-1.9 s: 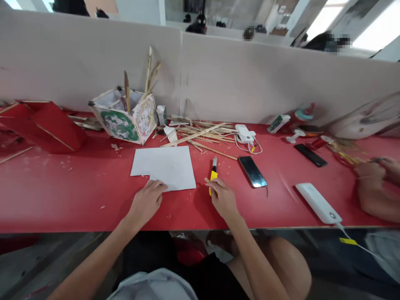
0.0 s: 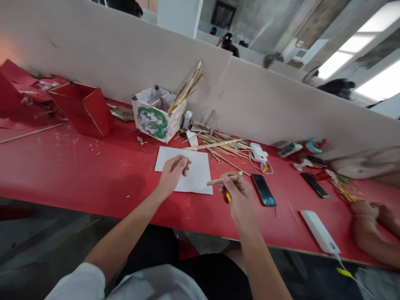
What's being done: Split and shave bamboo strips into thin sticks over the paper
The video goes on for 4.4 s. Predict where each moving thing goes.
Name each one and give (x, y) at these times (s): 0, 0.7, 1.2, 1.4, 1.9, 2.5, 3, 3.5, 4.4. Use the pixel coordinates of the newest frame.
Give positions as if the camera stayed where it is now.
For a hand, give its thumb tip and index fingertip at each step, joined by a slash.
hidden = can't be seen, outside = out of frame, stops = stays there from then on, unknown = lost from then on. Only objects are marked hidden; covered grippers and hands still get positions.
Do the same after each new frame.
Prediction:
short flat bamboo piece: (222, 180) (205, 131) (206, 130) (206, 132) (208, 134) (208, 137) (208, 141) (210, 138) (211, 135)
left hand: (187, 157)/(191, 165) (209, 131)/(205, 137) (203, 128)/(203, 134) (202, 131)/(203, 136) (203, 133)/(203, 139) (207, 138)/(203, 140) (203, 147)/(200, 150) (201, 145)/(202, 147) (206, 138)/(207, 142)
right hand: (224, 176)/(223, 178) (208, 136)/(209, 136) (211, 133)/(214, 131) (210, 134)/(212, 132) (209, 134)/(211, 133) (212, 136)/(213, 135) (211, 136)/(212, 135) (214, 131)/(217, 131) (215, 130)/(215, 129)

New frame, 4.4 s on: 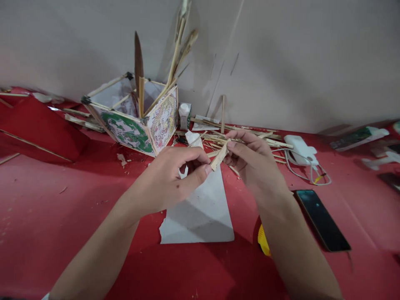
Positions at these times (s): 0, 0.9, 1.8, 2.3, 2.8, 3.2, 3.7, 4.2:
short flat bamboo piece: (220, 156) (224, 149) (195, 177) (208, 187) (212, 187) (204, 191) (202, 193) (215, 186)
left hand: (208, 168)/(211, 175) (209, 160)/(208, 171) (194, 147)/(191, 157) (195, 167)/(196, 172) stops
right hand: (226, 142)/(227, 138) (223, 143)/(220, 138) (205, 175)/(198, 175) (213, 190)/(206, 187) (208, 188)/(205, 187) (201, 192)/(198, 194) (199, 194)/(195, 197) (208, 188)/(206, 191)

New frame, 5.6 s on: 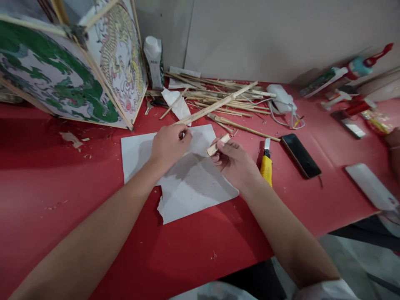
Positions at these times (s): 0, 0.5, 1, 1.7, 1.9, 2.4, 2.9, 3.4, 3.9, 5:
short flat bamboo piece: (218, 145) (206, 150) (209, 146) (206, 152) (206, 153) (205, 155) (214, 154) (216, 151) (221, 149) (228, 145)
right hand: (215, 142)/(214, 146) (201, 153)/(199, 159) (202, 150)/(201, 154) (199, 155)/(198, 161) (201, 156)/(197, 162) (196, 159)/(199, 159) (204, 153)/(204, 152) (206, 149)/(207, 148) (214, 149)/(212, 148) (227, 133)/(227, 144)

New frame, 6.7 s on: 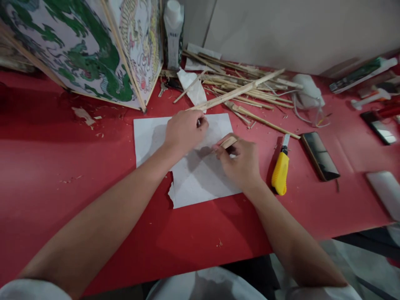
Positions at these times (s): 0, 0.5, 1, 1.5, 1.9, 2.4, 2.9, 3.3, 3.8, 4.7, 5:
short flat bamboo piece: (226, 144) (217, 157) (213, 160) (226, 135) (215, 148) (208, 154) (231, 143) (233, 139) (244, 129) (230, 127) (230, 128)
left hand: (203, 120)/(203, 127) (202, 119)/(203, 127) (202, 119)/(203, 126) (202, 118)/(203, 126) (204, 118)/(204, 126) (203, 118)/(205, 125) (203, 118)/(204, 126) (202, 119)/(204, 126) (219, 128)/(218, 127) (220, 125)/(219, 122) (220, 125)/(218, 125)
right hand: (212, 147)/(216, 154) (209, 153)/(210, 159) (208, 158)/(206, 166) (213, 138)/(216, 141) (206, 147)/(208, 153) (195, 161)/(200, 167) (216, 146)/(219, 145) (223, 144)/(223, 144) (243, 125)/(241, 125) (235, 129)/(236, 126) (233, 130)/(234, 127)

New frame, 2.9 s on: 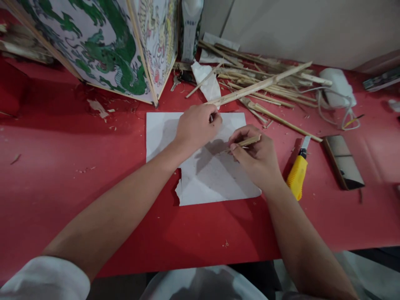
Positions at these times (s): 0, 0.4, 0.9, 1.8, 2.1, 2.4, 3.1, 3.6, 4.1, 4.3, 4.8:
short flat bamboo piece: (246, 142) (248, 138) (262, 128) (246, 125) (246, 127) (246, 127) (244, 130) (242, 132) (245, 132) (243, 131) (246, 129)
left hand: (216, 115)/(216, 123) (216, 115)/(217, 123) (233, 126)/(232, 125) (235, 123)/(233, 120) (235, 123)/(233, 123) (234, 124)/(231, 125) (231, 126)/(229, 125) (228, 129)/(227, 127) (229, 132)/(230, 131) stops
right hand: (229, 145)/(232, 144) (235, 143)/(236, 143) (260, 124)/(258, 124) (252, 128)/(253, 125) (250, 129)/(251, 125) (250, 129)/(251, 125) (245, 130)/(245, 127) (245, 130)/(243, 129) (246, 132)/(244, 129) (247, 131)/(244, 128) (250, 132)/(249, 128)

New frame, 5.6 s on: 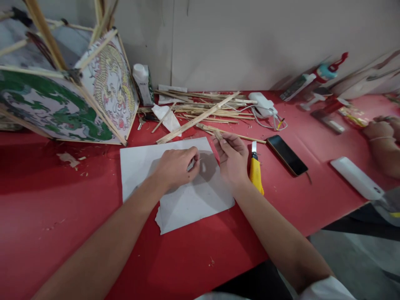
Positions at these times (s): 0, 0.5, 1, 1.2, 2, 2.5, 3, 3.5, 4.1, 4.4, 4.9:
short flat bamboo piece: (219, 137) (213, 140) (204, 142) (200, 146) (200, 145) (200, 146) (207, 143) (237, 135) (206, 142) (199, 143) (198, 145)
left hand: (196, 162)/(195, 161) (193, 153)/(192, 155) (187, 144)/(186, 134) (193, 145)/(192, 143) (193, 147)/(192, 148) (194, 150)/(193, 151) (197, 157)/(198, 157) (207, 164)/(205, 164) (188, 140)/(188, 128) (195, 144)/(194, 140) (192, 146)/(191, 145)
right hand: (221, 140)/(225, 136) (215, 142)/(217, 139) (209, 144)/(210, 142) (203, 147)/(203, 146) (203, 147)/(202, 148) (202, 149)/(200, 150) (211, 144)/(212, 144) (237, 136)/(242, 135) (209, 144)/(210, 141) (204, 148)/(204, 143) (201, 149)/(199, 148)

